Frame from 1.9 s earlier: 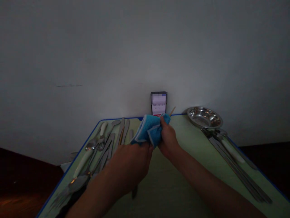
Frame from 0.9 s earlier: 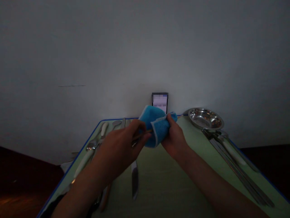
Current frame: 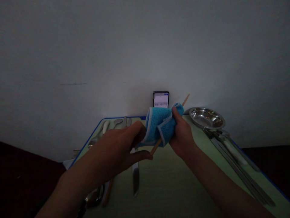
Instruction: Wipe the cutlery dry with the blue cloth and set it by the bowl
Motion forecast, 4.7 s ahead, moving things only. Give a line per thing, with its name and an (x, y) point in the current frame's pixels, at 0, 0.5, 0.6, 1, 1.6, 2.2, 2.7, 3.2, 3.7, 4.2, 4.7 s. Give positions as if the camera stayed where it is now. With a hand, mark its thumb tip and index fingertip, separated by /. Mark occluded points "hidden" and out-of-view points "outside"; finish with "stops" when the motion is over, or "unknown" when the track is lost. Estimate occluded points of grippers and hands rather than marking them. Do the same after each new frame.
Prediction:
blue cloth: (162, 125) (161, 124) (161, 124) (166, 121) (173, 116) (171, 120) (165, 140) (160, 141) (165, 137) (160, 141) (170, 130)
wooden chopstick: (170, 125) (169, 128) (169, 128) (171, 132) (174, 134) (169, 133) (169, 141) (167, 143) (170, 143) (166, 146) (170, 142)
left hand: (148, 155)/(140, 140) (148, 145)/(157, 142) (148, 146)/(157, 143) (152, 151)/(159, 147) (160, 161)/(157, 163) (154, 154)/(151, 158) (167, 164)/(168, 162) (162, 162)/(161, 171) (162, 165)/(164, 158) (162, 166)/(164, 160) (163, 157)/(164, 165)

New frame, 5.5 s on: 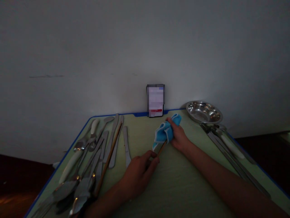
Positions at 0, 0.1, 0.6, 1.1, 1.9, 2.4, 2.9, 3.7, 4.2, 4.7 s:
blue cloth: (165, 131) (166, 133) (166, 133) (164, 132) (164, 134) (161, 136) (169, 128) (170, 127) (170, 129) (162, 133)
wooden chopstick: (165, 142) (166, 143) (166, 143) (166, 143) (165, 143) (162, 143) (167, 140) (167, 139) (164, 136) (163, 136)
right hand: (169, 117)/(167, 121) (173, 116)/(167, 120) (175, 115)/(167, 121) (170, 117)/(168, 121) (167, 120)/(167, 124) (168, 120)/(163, 123) (183, 112)/(173, 116) (185, 112)/(173, 113) (184, 111)/(172, 115) (174, 114)/(163, 116)

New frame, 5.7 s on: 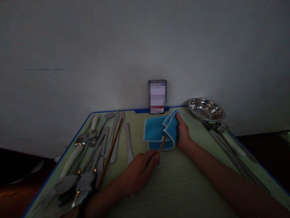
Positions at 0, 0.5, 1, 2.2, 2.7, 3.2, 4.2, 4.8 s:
blue cloth: (162, 130) (162, 131) hidden (170, 142) (170, 141) (170, 147) (167, 142) (163, 139)
wooden chopstick: (165, 136) (164, 137) (158, 130) (146, 127) stops
left hand: (160, 156)/(159, 166) (157, 157)/(158, 168) (154, 152)/(151, 166) (146, 143)/(148, 161) (146, 143)/(149, 161) (145, 142)/(150, 160) (146, 142)/(151, 157) (147, 142)/(156, 150)

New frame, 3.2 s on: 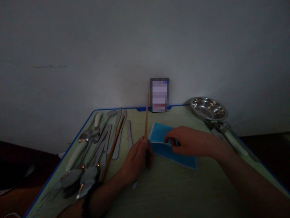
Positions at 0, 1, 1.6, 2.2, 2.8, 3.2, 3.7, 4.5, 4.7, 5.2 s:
blue cloth: (172, 145) (169, 140) (165, 136) (163, 136) (163, 137) (163, 138) (163, 137) (157, 135) (156, 135) (166, 125)
wooden chopstick: (146, 122) (147, 122) (147, 123) (149, 123) (149, 123) (149, 124) (147, 122) (158, 124) (161, 126) (164, 136)
left hand: (147, 139)/(152, 157) (148, 139)/(153, 154) (149, 139)/(158, 147) (150, 141)/(161, 149) (149, 140)/(161, 150) (150, 140)/(160, 151) (149, 140)/(156, 153) (155, 148)/(154, 161) (157, 151)/(156, 161) (161, 156)/(158, 164)
right hand: (174, 147)/(167, 145) (179, 150)/(176, 149) (174, 140)/(171, 139) (169, 157)/(166, 151) (167, 133)/(166, 122) (167, 136)/(168, 128) (166, 133)/(168, 130) unknown

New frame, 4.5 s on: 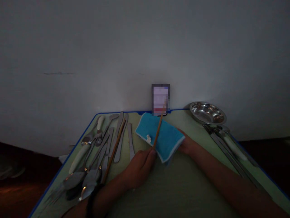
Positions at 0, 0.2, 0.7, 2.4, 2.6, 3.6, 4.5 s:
blue cloth: (158, 139) (157, 138) (166, 129) (164, 147) (163, 146) hidden (184, 136)
wooden chopstick: (159, 128) (162, 130) (165, 140) (169, 140) (170, 139) (173, 145) (176, 147)
left hand: (156, 151)/(155, 164) (158, 154)/(157, 164) (162, 159)/(159, 168) (164, 172)/(164, 174) (161, 168)/(159, 176) (162, 181)/(159, 187) (164, 172)/(158, 179)

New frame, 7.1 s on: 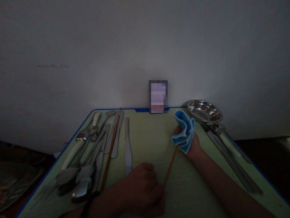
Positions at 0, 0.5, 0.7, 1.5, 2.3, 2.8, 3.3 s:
blue cloth: hidden hidden (182, 165) (194, 178) (184, 179) (183, 175) (175, 133)
wooden chopstick: (176, 151) (172, 148) (169, 147) (145, 136) (166, 151) (171, 148) (175, 140)
left hand: (162, 194)/(154, 199) (167, 187)/(155, 188) (145, 143)/(148, 141) (129, 126)/(134, 128) (147, 139)/(149, 138) (145, 137)/(148, 140) (167, 178)/(160, 170)

